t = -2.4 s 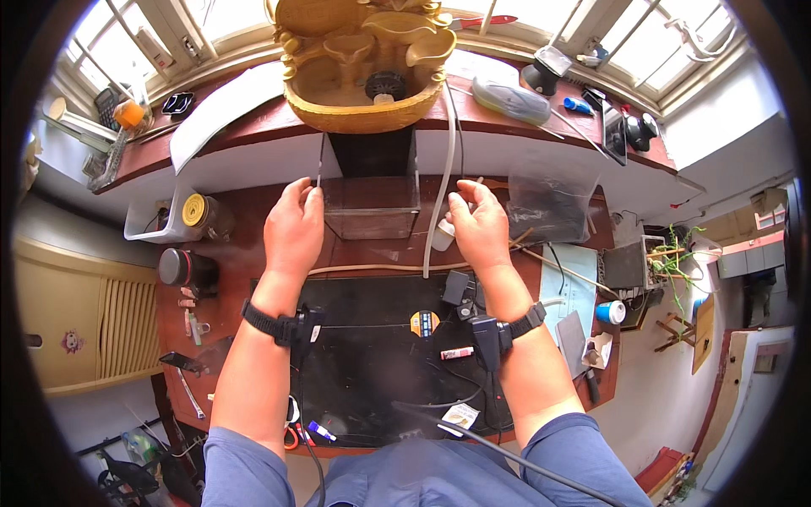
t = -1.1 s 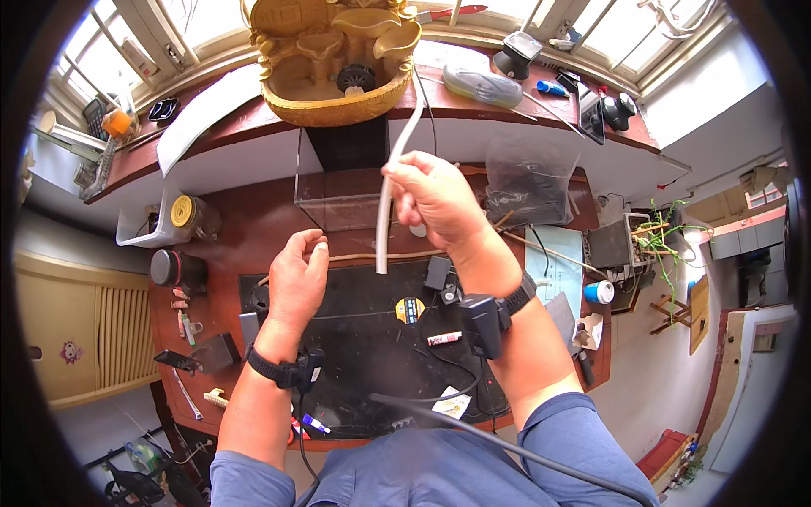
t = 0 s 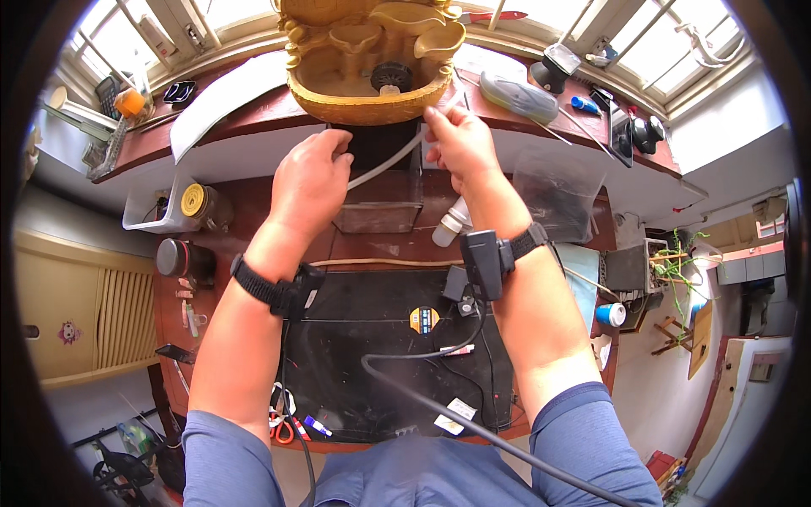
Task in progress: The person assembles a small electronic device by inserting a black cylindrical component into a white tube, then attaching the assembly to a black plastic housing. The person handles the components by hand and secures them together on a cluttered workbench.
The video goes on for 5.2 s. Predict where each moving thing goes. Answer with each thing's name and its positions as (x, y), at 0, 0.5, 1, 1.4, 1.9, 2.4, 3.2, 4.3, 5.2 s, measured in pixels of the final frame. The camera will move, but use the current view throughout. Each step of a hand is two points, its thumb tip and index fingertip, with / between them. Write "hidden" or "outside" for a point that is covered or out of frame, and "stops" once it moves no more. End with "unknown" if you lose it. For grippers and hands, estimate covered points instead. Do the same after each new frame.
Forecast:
white flexible tube: (416, 141) (418, 141) (411, 150) (408, 147) (408, 140) (413, 143) (485, 187) (484, 251) (484, 251)
left hand: (345, 154)/(343, 136) (315, 191)/(317, 181) (303, 205)/(302, 194) (300, 215)/(301, 205) (306, 215)/(306, 207) (299, 238)/(299, 230) (311, 292)/(311, 283) (369, 385)/(365, 375) (443, 325)/(436, 312)
right hand: (424, 107)/(425, 121) (438, 115)/(441, 124) (418, 128)/(423, 136) (420, 125)/(424, 124) (415, 125)/(420, 125) (444, 107)/(440, 115) (467, 159)/(449, 173) (506, 396)/(506, 384) (504, 392)/(505, 390)

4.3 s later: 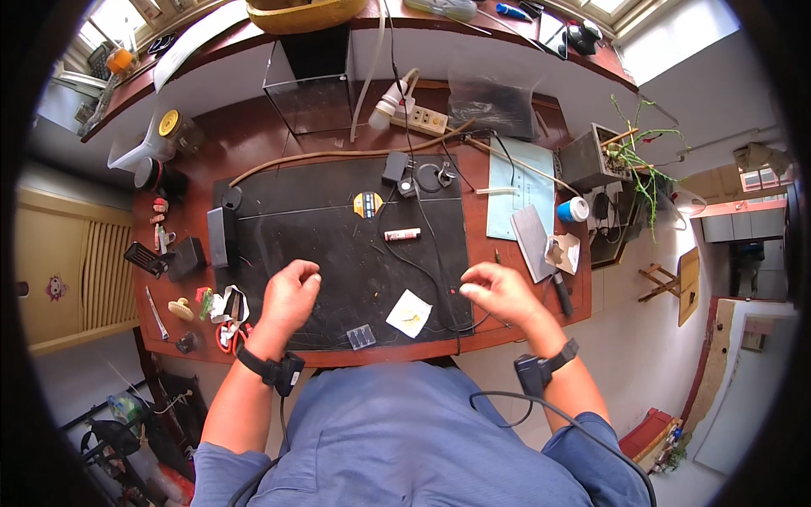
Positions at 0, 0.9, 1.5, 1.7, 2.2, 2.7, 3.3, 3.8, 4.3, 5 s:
small black cylindrical connector: hidden hidden hidden hidden hidden (475, 297) (472, 296) (446, 267) (350, 261) (354, 247)
small clear plastic compartment case: (361, 337) (361, 337) (361, 337) (361, 337) (361, 337) (352, 319) (327, 285) hidden hidden hidden
left hand: (316, 277)/(314, 269) (390, 217)/(383, 205) (327, 236)/(323, 230) (322, 252)/(318, 247) (348, 338)/(343, 322) (344, 335)/(341, 313) (322, 300)/(312, 274) (372, 285)/(376, 265) (345, 267)/(351, 257) (351, 258)/(356, 239)
right hand: (462, 289)/(462, 278) (461, 286)/(463, 289) (447, 283)/(457, 278) (445, 275)/(459, 257) (429, 301)/(432, 288) (513, 306)/(518, 303) (472, 300)/(480, 298) (448, 271)/(438, 269) (361, 256)/(352, 266) (363, 242)/(354, 250)

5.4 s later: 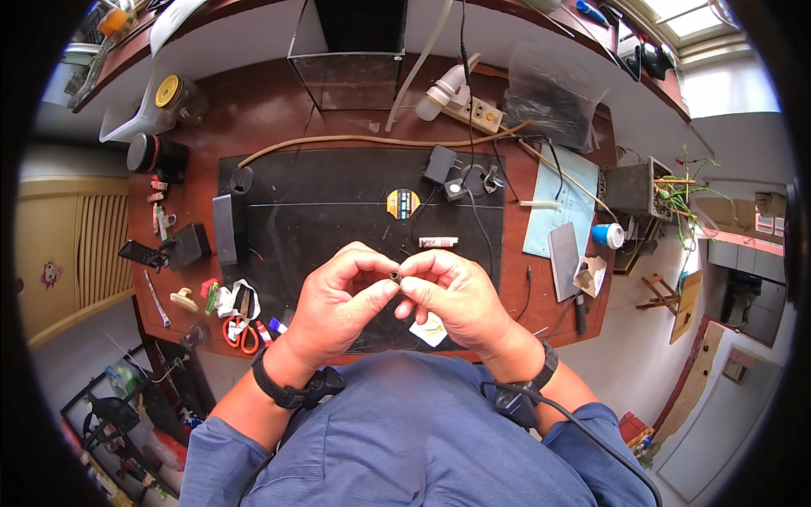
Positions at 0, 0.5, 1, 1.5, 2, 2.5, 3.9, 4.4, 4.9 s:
small black cylindrical connector: (394, 275) (391, 274) (392, 275) (390, 283) (396, 279) (367, 251) (356, 241) (358, 244) (337, 219)
left hand: (392, 288)/(396, 274) (390, 284)/(390, 273) (386, 288)/(383, 272) (388, 291)/(382, 273) (390, 291)/(389, 277) (360, 261)/(361, 248) (352, 245)/(353, 234) (351, 244)/(354, 233) (330, 221)/(340, 212)
right hand: (404, 279)/(395, 274) (400, 276)/(389, 271) (398, 283)/(390, 268) (400, 293)/(392, 278) (401, 285)/(396, 275) (422, 221)/(409, 219) (441, 247)/(441, 231) (403, 241)/(406, 223) (391, 149)/(409, 127)

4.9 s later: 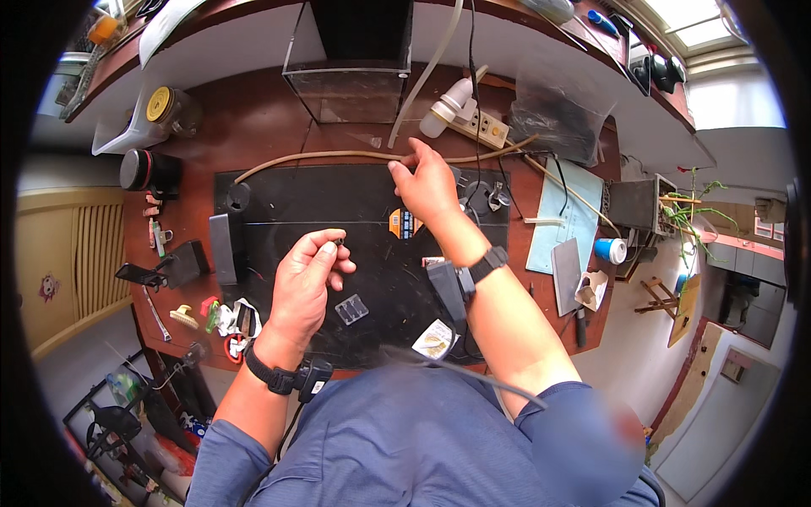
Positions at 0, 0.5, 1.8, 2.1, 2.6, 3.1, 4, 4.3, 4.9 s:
white flexible tube: (433, 61) (427, 53) (402, 19) (404, 19) (407, 14) (408, 15) (421, 18) (422, 16) (439, 22)
small black cylindrical connector: (338, 242) (332, 219) (333, 140) (328, 128) (335, 128) (342, 136) (340, 121) (344, 122) (350, 119)
left hand: (331, 245)/(341, 235) (329, 225)/(330, 211) (323, 144)/(334, 146) (326, 138)/(324, 134) (329, 137)/(330, 144) (327, 131)/(332, 148) (337, 126)/(330, 120) (340, 128)/(335, 128) (340, 120)/(351, 124)
right hand: (394, 165)/(411, 141) (371, 150)/(370, 158) (353, 130)/(338, 124) (349, 120)/(336, 114) (354, 121)/(340, 112) (358, 123)/(346, 120) (358, 114)/(345, 111) (362, 113)/(348, 109) (375, 118)/(356, 107)

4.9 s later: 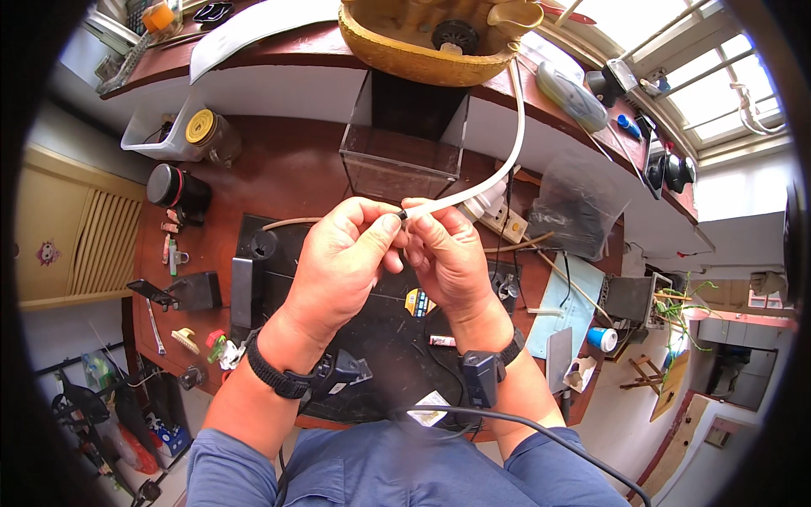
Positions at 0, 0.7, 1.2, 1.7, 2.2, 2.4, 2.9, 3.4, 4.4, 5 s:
small black cylindrical connector: (402, 215) (400, 215) (404, 213) (407, 214) (408, 217) (412, 221) (411, 229) (413, 243) (418, 232) (421, 241)
left hand: (392, 216)/(400, 220) (398, 223)/(394, 217) (398, 219)/(397, 209) (400, 220)/(401, 211) (404, 224)/(401, 217) (405, 229)/(399, 224) (404, 231)/(403, 235) (405, 238)/(401, 251) (419, 238)/(414, 235) (415, 248)/(412, 255)
right hand: (422, 217)/(405, 200) (419, 216)/(404, 205) (417, 213)/(405, 205) (421, 210)/(409, 206) (420, 215)/(409, 206) (421, 220)/(411, 207) (422, 228)/(407, 217) (424, 238)/(407, 233) (438, 222)/(420, 218) (433, 236)/(413, 228)

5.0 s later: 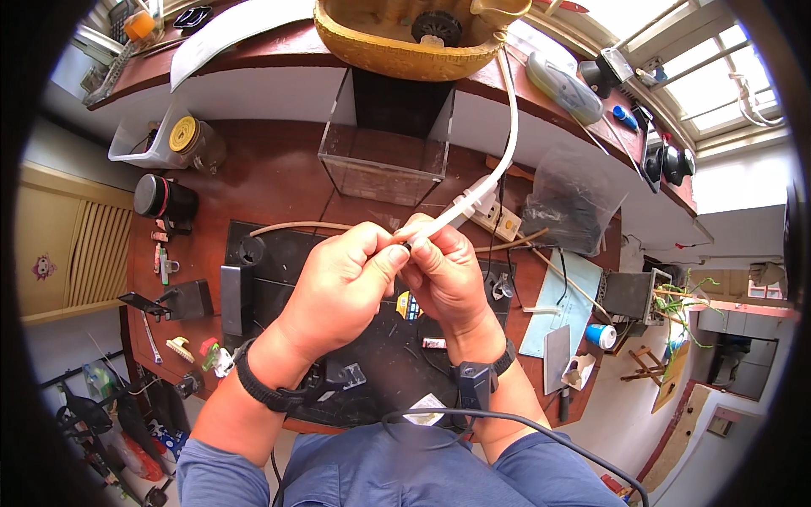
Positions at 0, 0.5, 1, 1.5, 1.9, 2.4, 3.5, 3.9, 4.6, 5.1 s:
white flexible tube: (504, 162) (507, 159) (505, 157) (500, 146) (506, 142) (507, 138) (501, 129) stops
small black cylindrical connector: (405, 247) (403, 245) (391, 237) (390, 220) (378, 201) (387, 209) (393, 207) (391, 209) (397, 213) (405, 208)
left hand: (400, 254)/(396, 261) (391, 240)/(398, 263) (390, 246)/(382, 234) (394, 230)/(386, 216) (383, 217)/(370, 199) (379, 219)/(381, 200) (388, 218)/(385, 209) (384, 216)/(382, 208) (390, 223)/(389, 216) (397, 220)/(399, 211)
right hand: (418, 241)/(396, 234) (413, 240)/(392, 230) (417, 227)/(392, 222) (414, 234)/(426, 199) (399, 224)/(395, 196) (404, 217)/(398, 197) (401, 216)/(403, 203) (399, 219)/(401, 200) (405, 224)/(406, 208) (412, 222)/(409, 211)

